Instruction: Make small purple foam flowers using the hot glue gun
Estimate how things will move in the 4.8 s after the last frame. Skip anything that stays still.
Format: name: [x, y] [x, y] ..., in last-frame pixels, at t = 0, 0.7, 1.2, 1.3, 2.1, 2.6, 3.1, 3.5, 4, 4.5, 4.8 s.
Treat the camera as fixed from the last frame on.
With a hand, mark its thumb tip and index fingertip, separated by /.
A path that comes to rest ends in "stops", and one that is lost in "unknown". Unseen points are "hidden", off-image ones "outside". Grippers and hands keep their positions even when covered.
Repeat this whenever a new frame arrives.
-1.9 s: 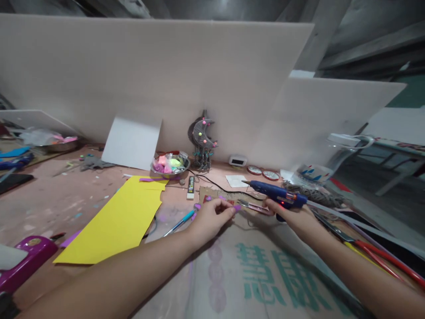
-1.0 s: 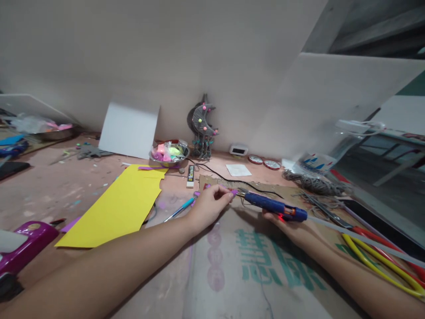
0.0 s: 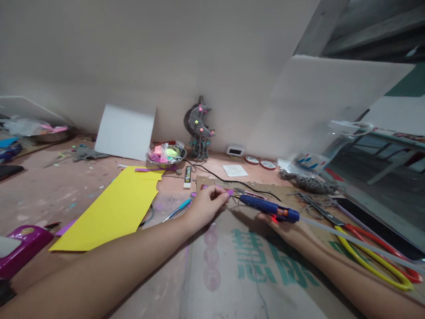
blue hot glue gun: [267, 207] [268, 208] [269, 207] [269, 207] [269, 206] [270, 206] [272, 200] [270, 166] [260, 165] [251, 164] [251, 164]
right hand: [259, 213]/[258, 208] [259, 213]/[257, 211] [260, 211]/[261, 214] [260, 212]/[263, 216] [260, 210]/[259, 209] [260, 211]/[259, 208] [264, 204]/[266, 211] [266, 174]/[267, 177] unknown

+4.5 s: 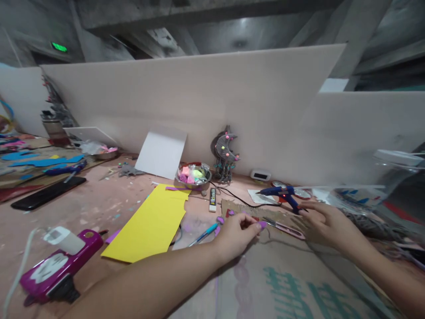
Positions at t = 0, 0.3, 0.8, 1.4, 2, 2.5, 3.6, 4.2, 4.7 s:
right hand: [298, 212]/[294, 208] [274, 236]/[268, 221] [281, 227]/[275, 224] [279, 229]/[273, 228] [274, 224]/[267, 224] [276, 227]/[263, 233] [318, 212]/[311, 216] [290, 216]/[280, 197] [272, 232]/[264, 229]

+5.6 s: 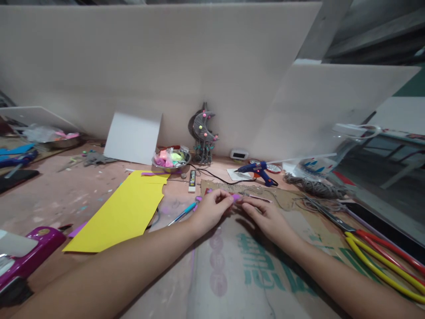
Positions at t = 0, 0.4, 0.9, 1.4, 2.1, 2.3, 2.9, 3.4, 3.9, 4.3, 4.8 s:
small purple foam piece with twine loop: [236, 198] [239, 199] [239, 200] [240, 204] [242, 211] [243, 207] stops
left hand: [237, 196]/[232, 202] [239, 202]/[235, 204] [240, 203]/[236, 206] [236, 204]/[237, 200] [233, 202]/[234, 204] [236, 199]/[234, 207] [242, 208]/[242, 210] [242, 212]/[242, 215] [240, 210]/[240, 213] [237, 204]/[242, 204] [239, 204]/[239, 208]
right hand: [243, 205]/[236, 207] [240, 204]/[238, 208] [242, 203]/[241, 206] [245, 202]/[242, 207] [246, 207]/[247, 216] [248, 204]/[247, 212] [249, 204]/[247, 209] [246, 208]/[243, 209] [249, 202]/[245, 201] [248, 202]/[246, 207] [246, 204]/[245, 209]

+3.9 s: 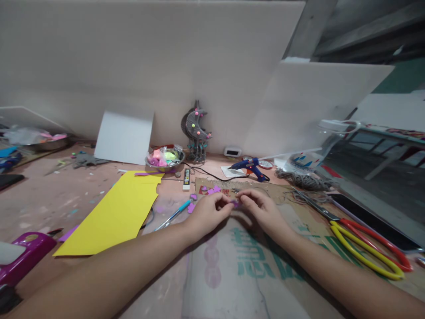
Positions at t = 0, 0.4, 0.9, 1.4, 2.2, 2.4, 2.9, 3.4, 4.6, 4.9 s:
left hand: [233, 205]/[233, 208] [229, 199]/[235, 200] [231, 199]/[231, 203] [222, 187]/[228, 191] [224, 190]/[225, 195] [227, 191]/[228, 197] [226, 190]/[231, 197] [223, 190]/[224, 192] [225, 191]/[227, 197] [234, 205]/[235, 198]

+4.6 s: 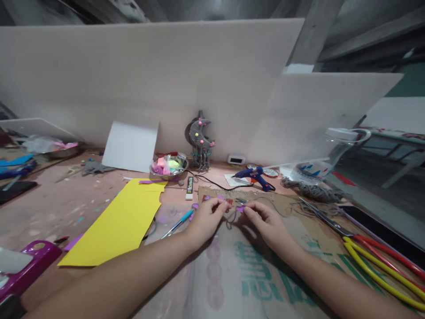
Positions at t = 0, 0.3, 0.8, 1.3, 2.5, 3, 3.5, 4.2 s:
left hand: [228, 203]/[230, 209] [237, 218]/[238, 211] [237, 215]/[237, 211] [232, 209]/[235, 210] [232, 209]/[236, 213] [231, 208]/[237, 211] [232, 210]/[235, 216] [231, 208]/[232, 214]
right hand: [245, 209]/[243, 214] [244, 209]/[242, 215] [241, 210]/[241, 215] [241, 207]/[242, 214] [240, 209]/[239, 215] [240, 209]/[240, 215] [240, 210]/[240, 217] [236, 217]/[235, 206]

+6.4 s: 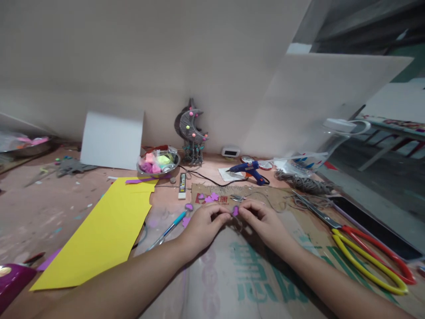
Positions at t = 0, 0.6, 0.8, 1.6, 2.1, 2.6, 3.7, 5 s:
blue hot glue gun: [247, 168] [247, 168] [247, 168] [264, 169] [262, 215] [260, 220] [261, 221] [262, 218]
small purple foam piece with twine loop: [236, 211] [229, 216] [225, 209] [220, 203] stops
left hand: [229, 214]/[234, 218] [227, 211]/[228, 216] [223, 204]/[223, 210] [223, 199]/[220, 205] stops
right hand: [239, 208]/[240, 217] [247, 202]/[248, 209] [262, 184]/[265, 180] [257, 178]/[257, 184] [253, 223]/[251, 222] [251, 227]/[256, 231] [249, 226]/[257, 229] [251, 222]/[251, 224]

